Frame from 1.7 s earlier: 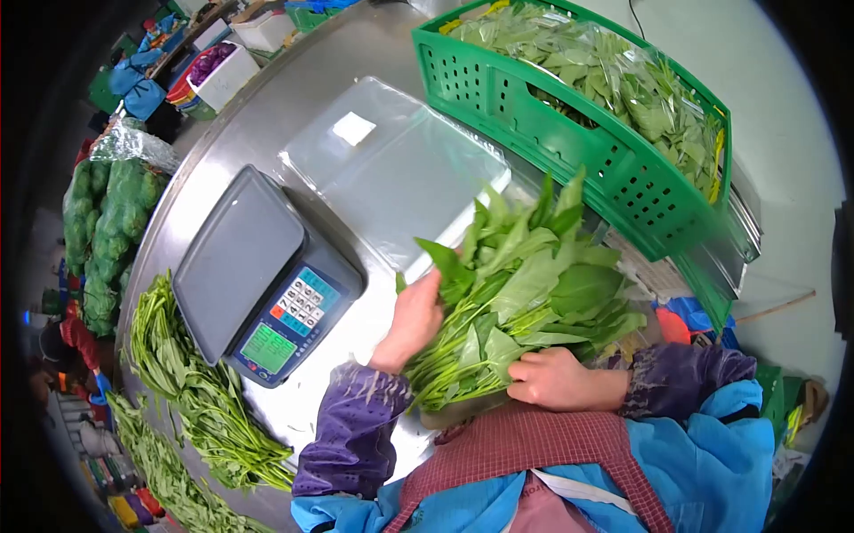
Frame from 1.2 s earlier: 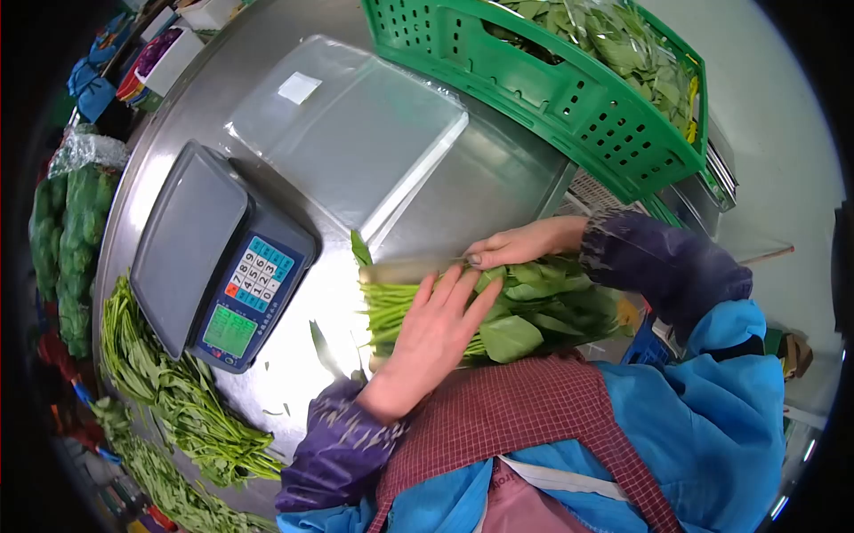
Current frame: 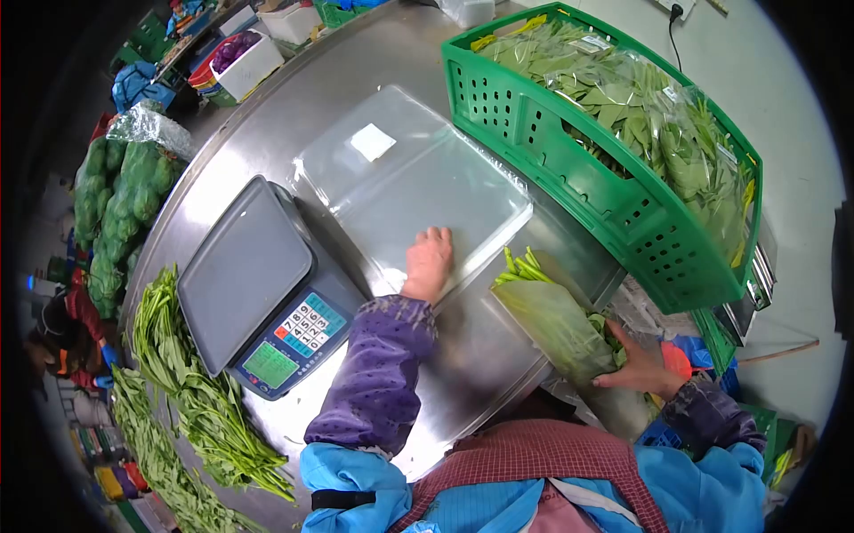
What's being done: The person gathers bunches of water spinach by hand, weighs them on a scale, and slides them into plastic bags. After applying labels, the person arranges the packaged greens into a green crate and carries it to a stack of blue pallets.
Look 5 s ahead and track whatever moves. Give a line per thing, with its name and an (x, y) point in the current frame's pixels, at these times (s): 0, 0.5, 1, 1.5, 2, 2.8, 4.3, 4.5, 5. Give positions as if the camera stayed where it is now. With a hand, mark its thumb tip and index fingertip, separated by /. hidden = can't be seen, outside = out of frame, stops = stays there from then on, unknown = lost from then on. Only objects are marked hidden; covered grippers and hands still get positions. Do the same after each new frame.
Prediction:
bunch of water spinach: (574, 336) (541, 333) (490, 320) (461, 347) (422, 357) (411, 349) (361, 274) (431, 282) (438, 273)
translucent tan wrapping sheet: (563, 341) (529, 318) (479, 299) (461, 288) (441, 256) (447, 322) (392, 84) (391, 104) (391, 104)
clear plastic bag with label: (414, 193) (422, 214) (451, 279) (442, 329) (379, 417) (396, 386) (352, 226) (416, 326) (432, 309)
left hand: (442, 251)/(441, 240) (449, 238)/(450, 230) (455, 363)/(431, 336) (401, 385)/(396, 370) (334, 384)/(347, 370) (406, 344)/(407, 312) (135, 258)/(166, 247) (356, 372)/(375, 345) (416, 398)/(427, 399)
right hand: (597, 385)/(603, 320) (549, 352)/(555, 288) (471, 319)/(503, 265) (544, 363)/(541, 357) (537, 370)/(529, 372) (576, 298)/(588, 249) (608, 149)/(657, 124) (566, 366)/(575, 357) (466, 354)/(461, 334)

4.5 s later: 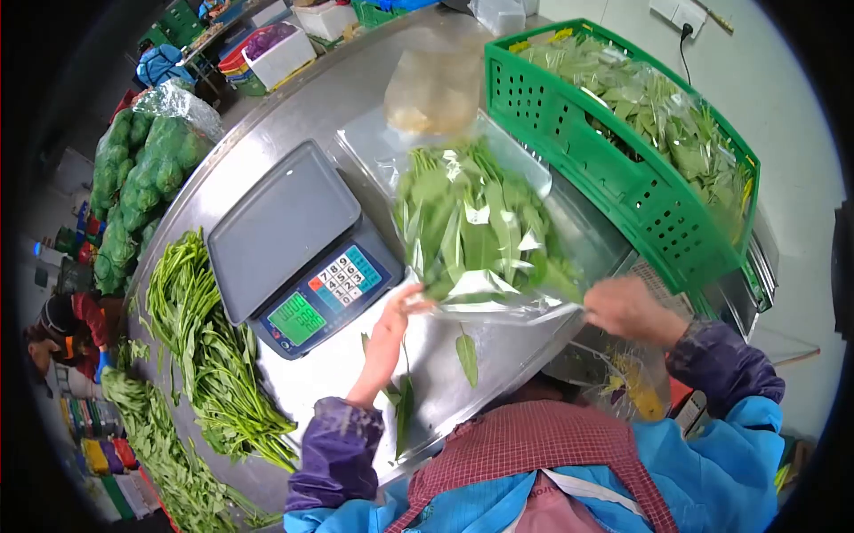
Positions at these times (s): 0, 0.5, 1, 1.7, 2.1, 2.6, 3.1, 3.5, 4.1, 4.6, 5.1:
bunch of water spinach: (478, 227) (474, 236) (482, 244) (481, 244) (479, 252) (483, 171) (470, 292) (473, 294) (518, 227) (533, 212) (613, 35)
clear plastic bag with label: (480, 233) (477, 251) (486, 257) (482, 250) (481, 252) (483, 171) (470, 292) (473, 294) (518, 227) (533, 212) (613, 35)
left hand: (402, 303)/(418, 287) (444, 356)/(453, 359) (436, 357)/(456, 357) (443, 351)/(446, 331) (422, 302)/(412, 309) (291, 234)/(344, 199) (471, 405)/(477, 400) (486, 423)/(495, 395) (362, 454)/(356, 449) (504, 299)/(500, 274) (494, 242)/(496, 230)
right hand: (591, 317)/(599, 307) (495, 313)/(492, 293) (497, 394)/(500, 390) (564, 309)/(561, 300) (559, 272)/(567, 278) (650, 146)/(621, 164) (547, 296)/(548, 291) (514, 296)/(511, 294) (599, 242)/(588, 223) (620, 221)/(604, 204) (661, 45)/(649, 44)

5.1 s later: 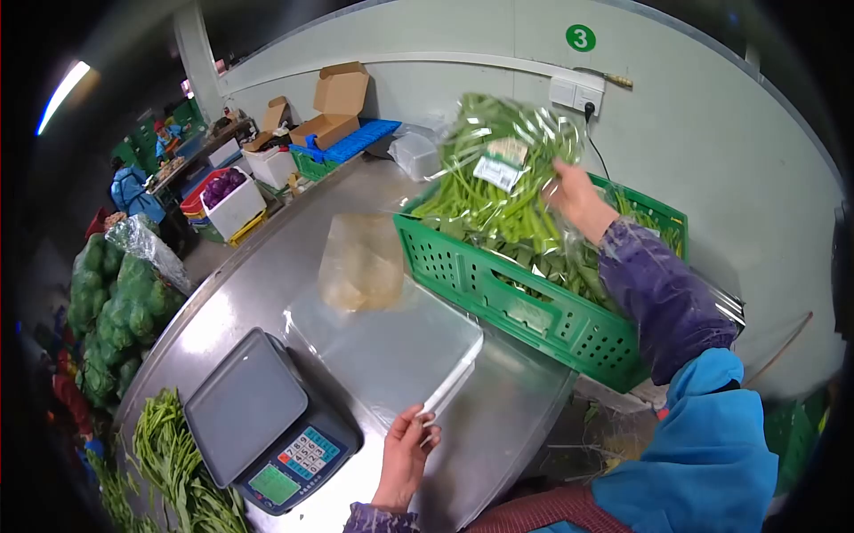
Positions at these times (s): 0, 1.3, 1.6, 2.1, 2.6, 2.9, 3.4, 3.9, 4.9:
translucent tan wrapping sheet: (362, 263) (374, 245) (365, 252) (341, 375) (347, 444) stops
left hand: (417, 421)/(420, 408) (398, 515)/(397, 508) outside outside outside outside outside outside outside
right hand: (552, 164)/(541, 167) (405, 279)/(415, 280) (410, 269)/(405, 268) (371, 402)/(366, 391) outside outside outside outside outside

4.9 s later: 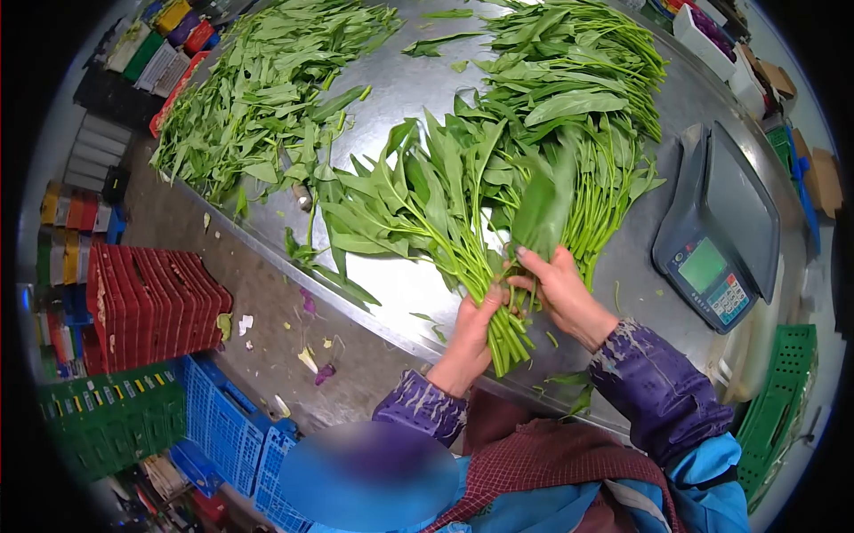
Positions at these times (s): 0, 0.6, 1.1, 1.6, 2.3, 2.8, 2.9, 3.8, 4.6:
bunch of water spinach: (438, 229) (289, 161) (476, 190) (427, 188) (398, 181) (426, 193) (433, 192) (439, 169) (497, 187)
left hand: (500, 283)/(509, 277) (358, 190)/(363, 197) (529, 260)/(527, 258) (507, 241)/(503, 229) (463, 218)/(459, 200) (495, 237)/(492, 221) (511, 249)/(506, 237) (484, 228)/(478, 218) (555, 252)/(553, 235)
right hand: (520, 248)/(513, 242) (510, 358)/(514, 339) (522, 322)/(518, 288) (571, 277)/(570, 255) (541, 253)/(543, 252) (526, 334)/(525, 330) (524, 339)/(521, 331) (547, 373)/(551, 362) (546, 291)/(557, 278)

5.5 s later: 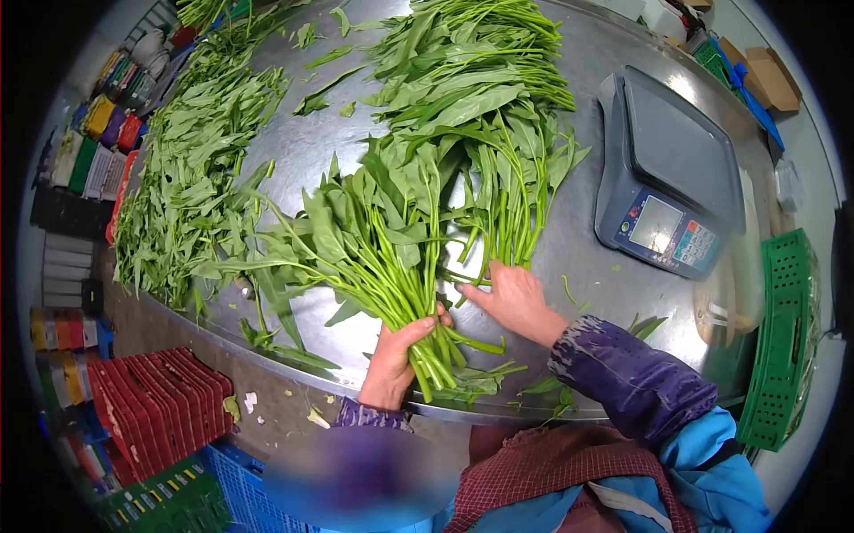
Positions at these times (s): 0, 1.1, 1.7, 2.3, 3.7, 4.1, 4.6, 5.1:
bunch of water spinach: (376, 260) (521, 315) (536, 319) (540, 318) (523, 319) (529, 317) (514, 312) (508, 312)
left hand: (433, 322)/(432, 298) (558, 395)/(559, 371) (576, 389)/(582, 367) (571, 391)/(578, 384) (568, 393)/(570, 375) (575, 393)/(579, 370) (571, 394)/(576, 376) (573, 391)/(577, 369)
right hand: (470, 290)/(495, 284) (598, 373)/(590, 371) (605, 372)/(620, 358) (582, 457)/(581, 447) (620, 371)/(616, 377) (590, 397)/(596, 399) (585, 389)/(590, 381) (604, 374)/(621, 372)

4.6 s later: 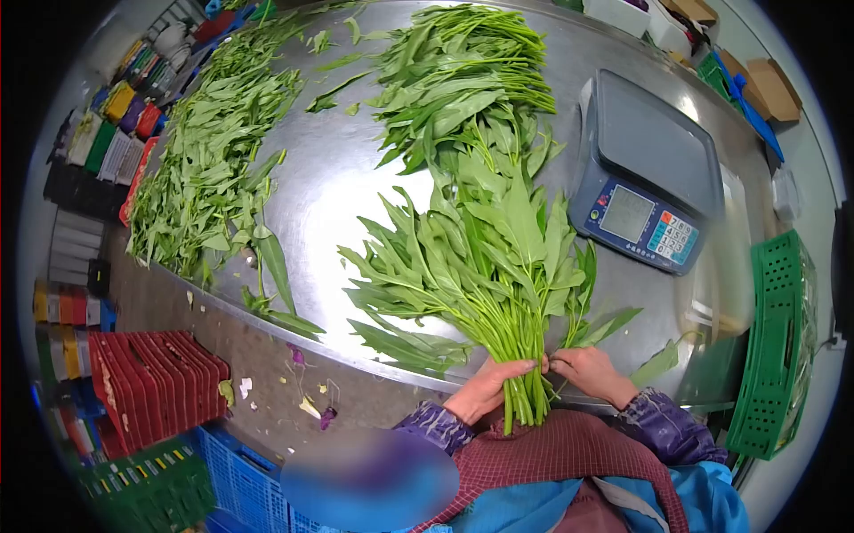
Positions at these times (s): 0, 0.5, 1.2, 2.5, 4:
bunch of water spinach: (483, 286) (477, 283) (484, 288) (584, 290) (661, 124)
left hand: (531, 363)/(539, 349) (534, 361)/(541, 344) (532, 363)/(537, 347) (559, 345)/(547, 343) (663, 169)/(661, 148)
right hand: (553, 369)/(560, 362) (568, 350)/(586, 349) (577, 353)/(581, 354) (597, 336)/(583, 331) (746, 112)/(740, 107)

